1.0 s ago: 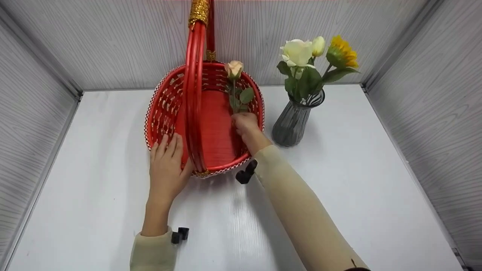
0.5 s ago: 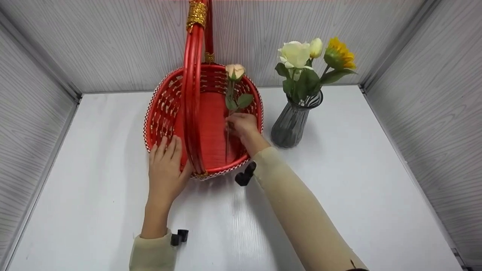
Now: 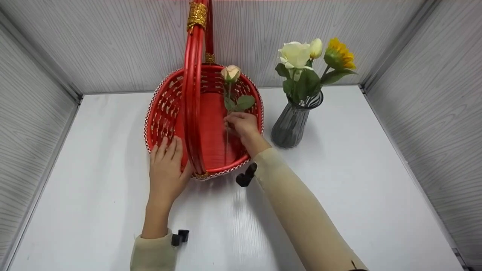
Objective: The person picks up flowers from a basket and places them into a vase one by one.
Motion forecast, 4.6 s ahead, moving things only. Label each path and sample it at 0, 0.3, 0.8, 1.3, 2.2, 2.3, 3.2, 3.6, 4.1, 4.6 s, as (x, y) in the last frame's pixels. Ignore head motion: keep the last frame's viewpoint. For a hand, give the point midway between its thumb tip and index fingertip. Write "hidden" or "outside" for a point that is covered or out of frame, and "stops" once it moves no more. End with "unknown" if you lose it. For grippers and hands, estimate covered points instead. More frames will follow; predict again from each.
peach rose with leafy stem: (229, 104) (226, 100) (226, 94) (228, 88) (253, 84) (258, 82) (292, 78) (314, 76) (352, 74) (375, 79)
right hand: (224, 113) (222, 112) (221, 106) (224, 103) (248, 102) (251, 101) (276, 101) (295, 96) (324, 87) (343, 81)

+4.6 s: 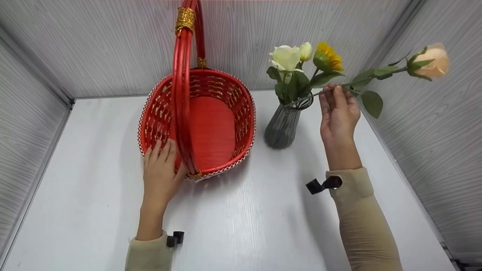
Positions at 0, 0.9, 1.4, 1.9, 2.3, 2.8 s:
peach rose with leafy stem: (361, 80) (359, 77) (352, 66) (330, 66) (328, 70) (321, 83)
right hand: (332, 82) (329, 81) (324, 76) (309, 82) (308, 86) (305, 95)

